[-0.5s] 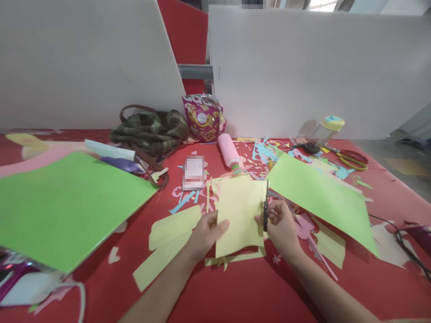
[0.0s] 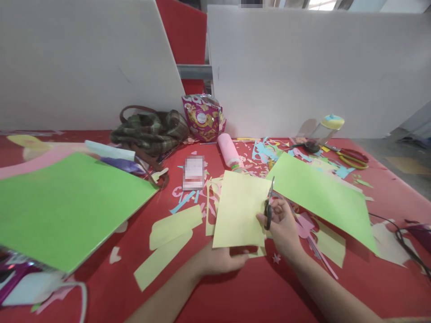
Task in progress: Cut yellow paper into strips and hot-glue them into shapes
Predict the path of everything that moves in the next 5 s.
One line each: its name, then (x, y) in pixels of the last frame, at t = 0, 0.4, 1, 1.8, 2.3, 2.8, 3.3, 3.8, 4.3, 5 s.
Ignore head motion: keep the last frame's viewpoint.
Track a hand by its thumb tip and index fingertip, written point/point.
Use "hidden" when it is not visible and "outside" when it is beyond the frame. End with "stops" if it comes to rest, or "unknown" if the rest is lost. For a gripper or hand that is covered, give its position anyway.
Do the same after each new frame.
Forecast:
black-handled scissors: (269, 205) (266, 207) (263, 208) (238, 241) (236, 239) stops
pale yellow paper sheet: (241, 209) (239, 211) (234, 207) (197, 194) (202, 198) (202, 198) (202, 196) (202, 197) (202, 197) (206, 198)
left hand: (253, 256)/(260, 248) (246, 230)/(246, 228) (240, 224)/(246, 256) (212, 206)/(220, 230) (218, 208)/(222, 232) (219, 209)/(224, 233) (220, 209)/(224, 231) (221, 209)/(224, 232) (220, 208)/(224, 231) (221, 212)/(229, 234)
right hand: (259, 215)/(274, 210) (256, 216)/(271, 212) (256, 217)/(269, 213) (245, 257)/(242, 245) (243, 253)/(239, 247) (246, 255)/(238, 248) (244, 254)/(238, 249) (241, 250)/(238, 249) (238, 249)/(239, 248) (237, 250)/(238, 247)

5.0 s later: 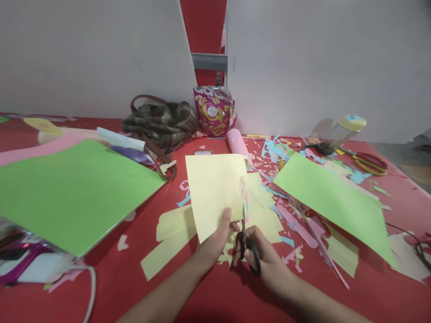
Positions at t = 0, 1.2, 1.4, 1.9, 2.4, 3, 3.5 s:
black-handled scissors: (245, 237) (248, 232) (247, 232) (248, 231) (247, 231) (249, 230) (251, 230)
pale yellow paper sheet: (215, 194) (222, 194) (222, 194) (223, 195) (222, 195) (225, 195) (227, 197)
left hand: (232, 209)/(237, 233) (237, 210)/(238, 234) (236, 210)/(238, 234) (237, 211)/(239, 237) (235, 212)/(239, 237) (235, 215)/(239, 238) (238, 215)/(241, 240)
right hand: (247, 250)/(247, 247) (252, 244)/(247, 244) (251, 242)/(247, 244) (250, 241)/(248, 242) (248, 243)/(251, 242) (249, 240)/(249, 242) (251, 237)/(253, 241)

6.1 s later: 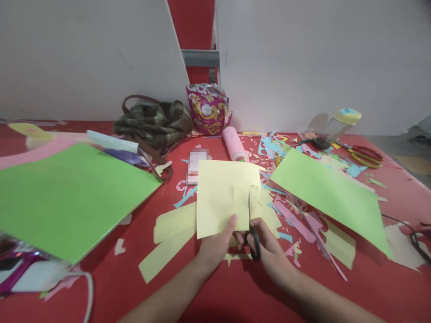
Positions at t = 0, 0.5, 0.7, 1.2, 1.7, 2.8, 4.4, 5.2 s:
black-handled scissors: (252, 227) (252, 226) (252, 225) (253, 223) (253, 224) (255, 221) (259, 217) (258, 217)
pale yellow paper sheet: (226, 197) (227, 198) (227, 198) (229, 198) (229, 200) (232, 201) (234, 200) (234, 196)
right hand: (249, 233)/(251, 235) (250, 231)/(252, 235) (250, 232)/(252, 234) (251, 228)/(252, 233) (251, 229)/(250, 233) (252, 227)/(252, 230) (259, 223)/(257, 226) (259, 223)/(257, 226)

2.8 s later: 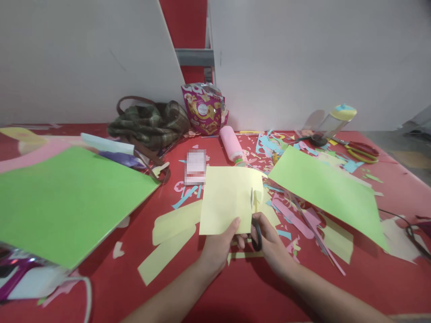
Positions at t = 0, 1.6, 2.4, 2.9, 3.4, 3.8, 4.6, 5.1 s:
pale yellow paper sheet: (230, 200) (232, 199) (232, 195) (237, 195) (236, 195) (235, 192) (229, 194) (222, 195)
left hand: (241, 219)/(244, 222) (242, 219)/(241, 219) (240, 216)/(241, 219) (236, 217)/(231, 230) (235, 216)/(230, 228) (230, 215)/(226, 221) (220, 220)/(219, 221) (213, 222)/(210, 229)
right hand: (250, 225)/(250, 228) (257, 222)/(256, 224) (257, 222)/(255, 224) (260, 222)/(257, 225) (258, 224)/(257, 227) (257, 225)/(258, 227) (259, 232)/(257, 228) (260, 236)/(259, 236)

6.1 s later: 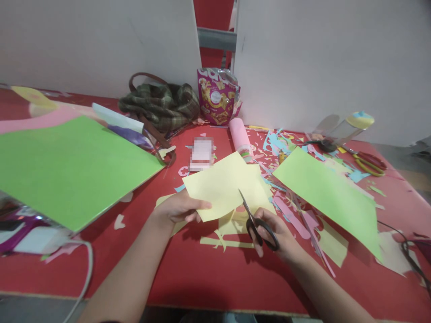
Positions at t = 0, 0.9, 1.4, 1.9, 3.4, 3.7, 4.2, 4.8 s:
black-handled scissors: (252, 220) (256, 220) (293, 218) (293, 198) (280, 206) (273, 210) (269, 213) (259, 220)
pale yellow paper sheet: (224, 187) (222, 187) (225, 191) (240, 201) (251, 193) (248, 194) (236, 186) (232, 182)
left hand: (211, 209)/(213, 210) (211, 207)/(213, 207) (209, 212)/(219, 209) (227, 224)/(226, 224) (259, 232)/(257, 238) (252, 214)/(257, 241) (235, 200)/(233, 223) (229, 197)/(226, 219)
right hand: (258, 228)/(260, 229) (267, 233)/(261, 227) (315, 238)/(288, 216) (283, 205)/(295, 201) (266, 211)/(281, 211) (259, 217)/(276, 215) (262, 218)/(272, 217) (260, 223)/(262, 233)

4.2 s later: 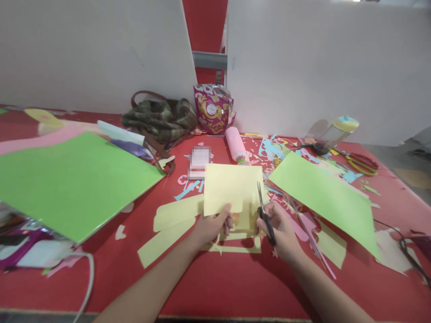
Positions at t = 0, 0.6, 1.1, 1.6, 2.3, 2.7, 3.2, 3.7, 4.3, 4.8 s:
black-handled scissors: (264, 215) (255, 222) (252, 222) (249, 220) (249, 219) (249, 220) (248, 222) (247, 226) (246, 230) (245, 232)
pale yellow paper sheet: (232, 191) (228, 188) (234, 191) (235, 194) (235, 194) (235, 193) (235, 191) (233, 191) (232, 196) (233, 203)
left hand: (232, 205)/(231, 228) (226, 202)/(224, 223) (230, 206)/(227, 233) (235, 209)/(232, 236) (233, 210)/(232, 237) (232, 211)/(229, 237) (229, 211)/(221, 237) (226, 210)/(214, 238) (224, 212)/(210, 237) (226, 218)/(210, 239)
right hand: (258, 220)/(267, 219) (256, 226)/(258, 235) (254, 228)/(254, 234) (255, 226)/(250, 231) (253, 227)/(250, 232) (253, 228)/(251, 231) (253, 231)/(253, 233) (253, 234)/(252, 236) (254, 238)/(252, 239) (254, 239)/(251, 244)

